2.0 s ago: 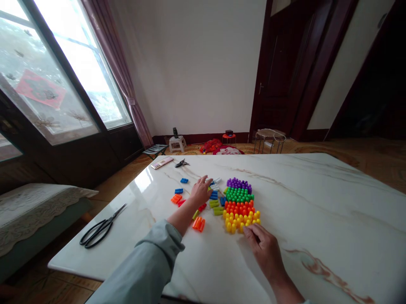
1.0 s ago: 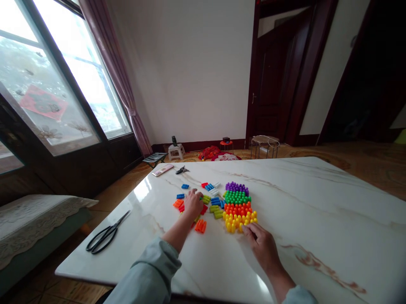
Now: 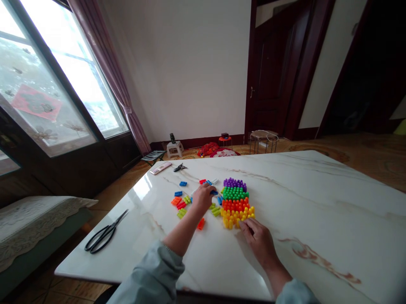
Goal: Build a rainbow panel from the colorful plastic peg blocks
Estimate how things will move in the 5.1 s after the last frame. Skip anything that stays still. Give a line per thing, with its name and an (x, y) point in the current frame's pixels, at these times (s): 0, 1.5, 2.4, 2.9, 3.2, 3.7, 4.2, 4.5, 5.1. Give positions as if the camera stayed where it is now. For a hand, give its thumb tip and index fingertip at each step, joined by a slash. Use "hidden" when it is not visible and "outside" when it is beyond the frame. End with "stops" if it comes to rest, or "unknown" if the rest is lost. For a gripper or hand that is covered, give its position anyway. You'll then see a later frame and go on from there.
blue peg block: (213, 193) (239, 225) (236, 228) (236, 228) (236, 228) (235, 229) (235, 228) stops
left hand: (213, 197)/(216, 194) (225, 234)/(230, 233) (226, 236)/(231, 231) (227, 237)/(232, 231) (227, 237)/(233, 232) (227, 237)/(233, 229) (227, 237)/(232, 229) (227, 237)/(232, 229) (213, 225)/(218, 223)
right hand: (242, 223)/(242, 231) (247, 227)/(246, 221) (244, 226)/(240, 223) (244, 226)/(239, 222) (243, 226)/(240, 223) (243, 226)/(239, 223) (243, 226)/(238, 222) (243, 226)/(238, 222) (216, 237)/(221, 247)

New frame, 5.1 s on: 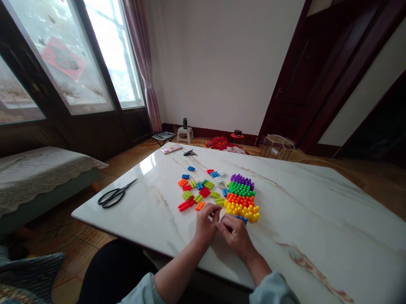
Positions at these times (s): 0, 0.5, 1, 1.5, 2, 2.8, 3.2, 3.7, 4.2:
blue peg block: (191, 169) (191, 169) (193, 168) (198, 178) (200, 187) (206, 194) (210, 200) (219, 210) (245, 205)
blue peg block: (185, 177) (187, 176) hidden hidden hidden hidden (205, 212) (210, 217) (215, 224)
left hand: (217, 212)/(222, 212) (186, 180)/(189, 174) (192, 172)/(195, 168) (199, 181)/(200, 179) (199, 192)/(204, 183) unknown
right hand: (219, 224)/(222, 234) (205, 226)/(212, 236) (206, 225)/(211, 235) (207, 223)/(212, 234) (207, 222)/(211, 234) (208, 221)/(212, 231) (213, 218)/(216, 206) (221, 216)/(221, 207) (248, 210)/(251, 204)

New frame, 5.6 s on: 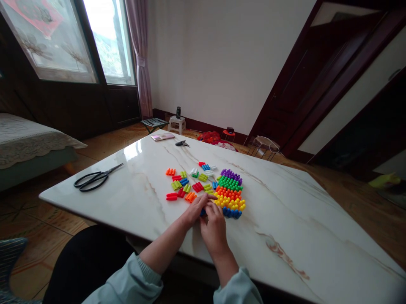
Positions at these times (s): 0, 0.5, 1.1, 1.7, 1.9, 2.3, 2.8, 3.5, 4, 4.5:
blue peg block: (204, 212) (209, 214) (253, 214) (245, 213) (241, 211) (244, 209) stops
left hand: (209, 193)/(217, 199) (210, 194)/(217, 201) (207, 191)/(217, 200) (206, 191)/(216, 200) (206, 191)/(216, 200) (215, 201)/(215, 198) (223, 192)/(223, 182) (224, 189)/(223, 180) (227, 187)/(226, 181) (212, 184)/(217, 178)
right hand: (205, 216)/(200, 204) (208, 215)/(205, 209) (251, 213)/(252, 211) (248, 215)/(246, 208) (247, 214)/(247, 206) (243, 210)/(255, 204) (245, 199)/(245, 195) (243, 198)/(244, 194) (239, 193)/(241, 190) (242, 203)/(239, 197)

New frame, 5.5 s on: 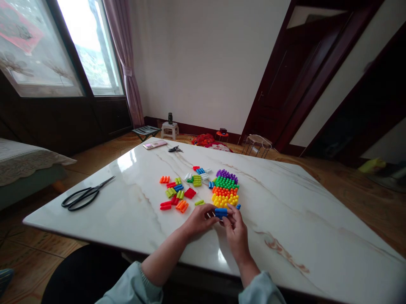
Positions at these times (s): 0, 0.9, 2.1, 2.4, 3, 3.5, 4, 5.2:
blue peg block: (200, 171) (200, 171) (200, 171) (200, 171) (201, 170) (198, 165) (202, 202) (244, 210)
blue peg block: (211, 185) (211, 185) (211, 185) (209, 188) hidden hidden (192, 213) (203, 215)
left hand: (219, 219)/(220, 214) (217, 211)/(221, 208) (202, 179)/(208, 178) (213, 191)/(216, 188) (199, 170)/(207, 169) (199, 170)/(200, 164) (198, 203)/(198, 198) (208, 208)/(210, 205)
right hand: (225, 216)/(225, 207) (233, 216)/(245, 205) (179, 223)/(177, 224) (176, 226)/(176, 226) (174, 223)/(174, 224) (177, 220)/(177, 221) (212, 209)/(210, 206) (251, 211)/(245, 206)

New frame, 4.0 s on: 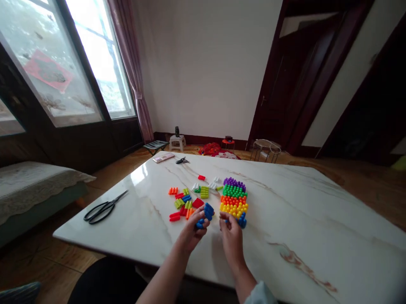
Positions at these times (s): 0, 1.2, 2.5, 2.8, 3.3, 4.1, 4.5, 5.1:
blue peg block: (209, 211) (253, 219) (244, 218) stops
blue peg block: (200, 223) (211, 226) (218, 223) (224, 221) (223, 224) (222, 223) (221, 219) (222, 219)
left hand: (204, 212)/(205, 207) (215, 217)/(218, 214) (213, 222)/(219, 216) (218, 226)/(220, 219) (216, 234)/(224, 221) (219, 230)/(224, 229) (217, 231)/(224, 225) (199, 214)/(204, 207)
right hand: (219, 218)/(218, 215) (261, 219)/(255, 214) (220, 225)/(218, 219) (222, 226)/(225, 222) (226, 228)/(226, 221) (226, 230)/(225, 230) (226, 232)/(223, 225) (212, 227)/(210, 227)

